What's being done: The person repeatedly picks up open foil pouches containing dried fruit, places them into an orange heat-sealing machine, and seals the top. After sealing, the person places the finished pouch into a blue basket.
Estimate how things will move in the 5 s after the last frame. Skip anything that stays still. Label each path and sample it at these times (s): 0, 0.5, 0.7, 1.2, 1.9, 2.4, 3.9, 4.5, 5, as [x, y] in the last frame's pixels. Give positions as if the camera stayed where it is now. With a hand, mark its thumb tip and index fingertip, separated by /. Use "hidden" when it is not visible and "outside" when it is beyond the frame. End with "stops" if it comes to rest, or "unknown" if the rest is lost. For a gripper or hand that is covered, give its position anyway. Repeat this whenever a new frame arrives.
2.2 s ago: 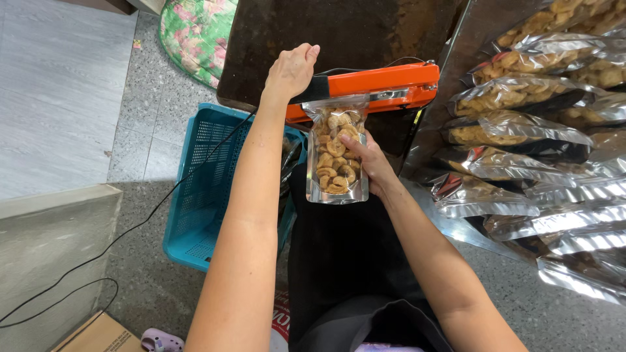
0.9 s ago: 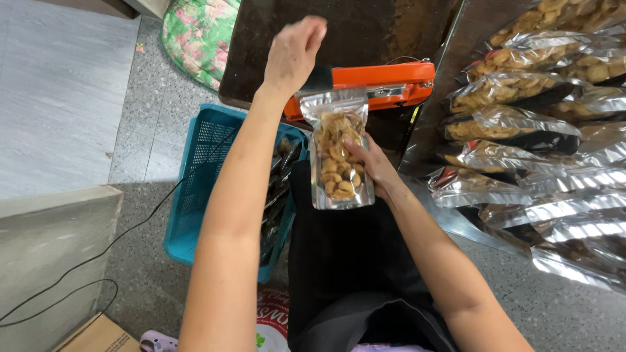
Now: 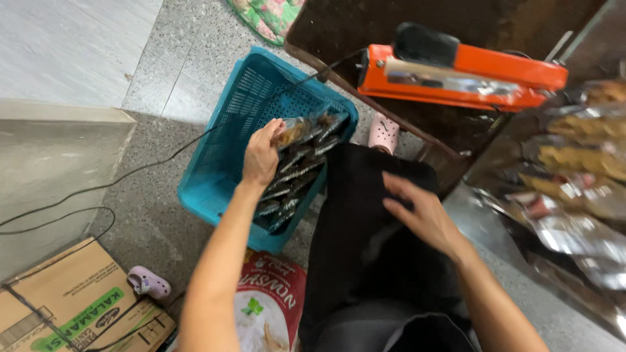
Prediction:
foil pouch of dried fruit: [296, 132] [307, 131] [311, 134] hidden hidden hidden hidden hidden hidden
foil pouch of dried fruit: [580, 237] [580, 237] [580, 237] [580, 237] [522, 251] [459, 172] [442, 145] stops
left hand: [278, 134]/[280, 121] [302, 140]/[300, 126] [299, 140]/[301, 121] [485, 189]/[487, 170] [525, 213]/[519, 194] outside [423, 13]/[414, 22] stops
right hand: [387, 205]/[387, 174] [405, 202]/[403, 185] [413, 206]/[411, 189] [475, 231]/[466, 227] [515, 284]/[524, 223] [470, 172]/[454, 150] [460, 135]/[449, 123] stops

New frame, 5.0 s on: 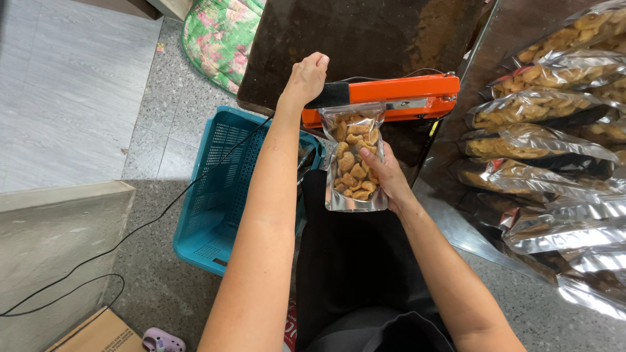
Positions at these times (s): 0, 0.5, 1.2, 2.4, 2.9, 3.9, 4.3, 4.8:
foil pouch of dried fruit: [355, 158] [355, 158] [324, 239] [263, 158] hidden hidden hidden hidden
foil pouch of dried fruit: hidden hidden hidden hidden hidden [448, 236] [376, 165] [360, 143]
left hand: [325, 55]/[324, 65] [325, 55]/[324, 63] [294, 209]/[303, 202] [275, 142]/[271, 135] [350, 154]/[358, 159] [443, 192]/[443, 184] [340, 14]/[332, 3] [335, 32]/[329, 42]
right hand: [364, 149]/[364, 139] [362, 149]/[364, 138] [333, 260]/[335, 212] [357, 206]/[355, 193] [433, 231]/[427, 231] [448, 258]/[453, 214] [386, 161]/[377, 148] [369, 133]/[363, 128]

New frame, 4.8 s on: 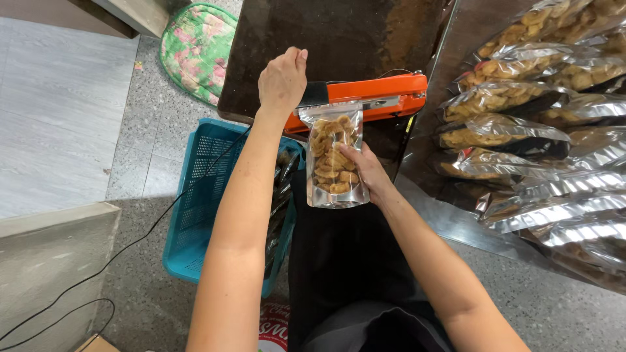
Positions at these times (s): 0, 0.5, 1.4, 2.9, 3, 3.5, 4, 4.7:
foil pouch of dried fruit: [335, 154] [336, 158] [337, 159] [339, 168] [336, 182] [238, 225] [210, 227] [229, 223]
left hand: [303, 52]/[299, 60] [299, 60]/[296, 69] [307, 68]/[304, 78] [312, 41]/[306, 28] [309, 64]/[301, 44] [207, 238]/[209, 227] [210, 230]/[209, 223] [225, 229]/[212, 212]
right hand: [342, 145]/[338, 139] [343, 147]/[343, 141] [343, 149]/[341, 141] [345, 167]/[346, 155] [342, 185]/[345, 165] [265, 233]/[246, 196] [316, 227]/[310, 206] [363, 205]/[358, 188]

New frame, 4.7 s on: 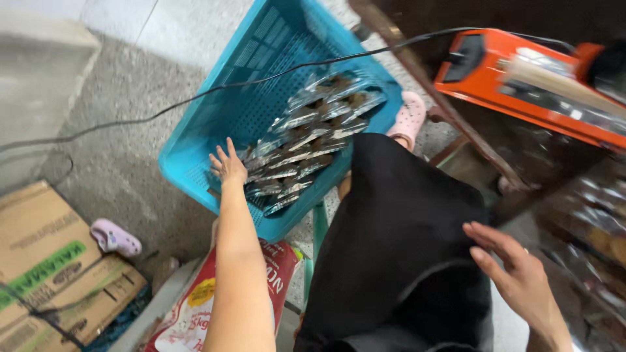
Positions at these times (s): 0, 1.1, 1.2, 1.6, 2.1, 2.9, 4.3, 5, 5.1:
orange heat sealer with hinged arm: [548, 86] [548, 86] [548, 86] [554, 97] [525, 93] [525, 96] [550, 106] [580, 95] [580, 95]
foil pouch of dried fruit: hidden outside [579, 346] [530, 262] [529, 208] [532, 218] [536, 219] [512, 254] [500, 279]
left hand: [237, 167]/[227, 139] outside outside/[623, 294] outside [623, 11]/[575, 17] [566, 23]/[522, 35] [554, 23]/[518, 36] outside [590, 232]/[594, 143]
right hand: [475, 253]/[473, 225] outside/[606, 321] outside/[569, 301] [557, 286]/[537, 241] [562, 216]/[532, 185] [571, 227]/[540, 194] [575, 231]/[543, 192] [529, 286]/[523, 229] [509, 318]/[518, 248]

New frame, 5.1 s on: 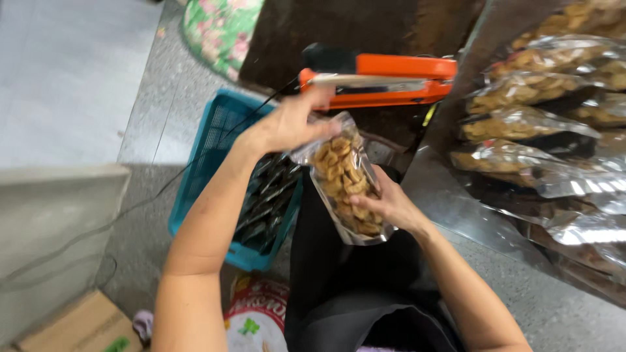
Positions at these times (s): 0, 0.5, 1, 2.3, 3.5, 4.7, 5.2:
orange heat sealer with hinged arm: [378, 79] [378, 79] [378, 79] [378, 79] [390, 83] stops
foil pouch of dried fruit: [345, 181] [234, 186] [241, 194] hidden hidden hidden hidden
foil pouch of dried fruit: hidden hidden hidden outside [387, 134] [376, 138] [373, 137]
left hand: [339, 125]/[333, 88] [207, 203]/[205, 189] [234, 186]/[236, 180] [581, 227]/[611, 212] [366, 24]/[353, 30] [344, 36]/[339, 53] [344, 36]/[339, 54]
right hand: [350, 198]/[357, 163] [302, 197]/[295, 167] [346, 187]/[344, 166] [488, 252]/[488, 245] [382, 125]/[370, 127] stops

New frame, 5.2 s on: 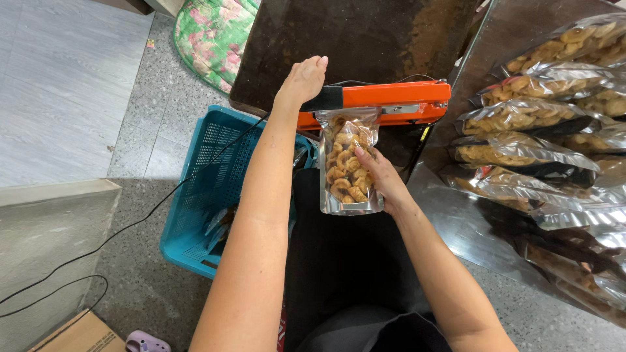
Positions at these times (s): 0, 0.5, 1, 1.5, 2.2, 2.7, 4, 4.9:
foil pouch of dried fruit: [350, 162] [350, 163] [353, 162] [351, 202] [188, 194] [214, 193] hidden hidden
foil pouch of dried fruit: [499, 184] [499, 184] [499, 184] [499, 184] hidden hidden [525, 172] [365, 173]
left hand: [323, 55]/[320, 72] [324, 56]/[320, 72] [324, 57]/[320, 71] [347, 109]/[339, 73] [199, 207]/[197, 196] [227, 187]/[227, 178] [515, 172]/[534, 151] [342, 31]/[333, 29]
right hand: [358, 148]/[352, 148] [358, 148]/[351, 147] [359, 149]/[351, 148] [356, 201]/[355, 182] [305, 209]/[297, 189] [341, 199]/[338, 185] [457, 252]/[452, 244] [386, 170]/[365, 169]

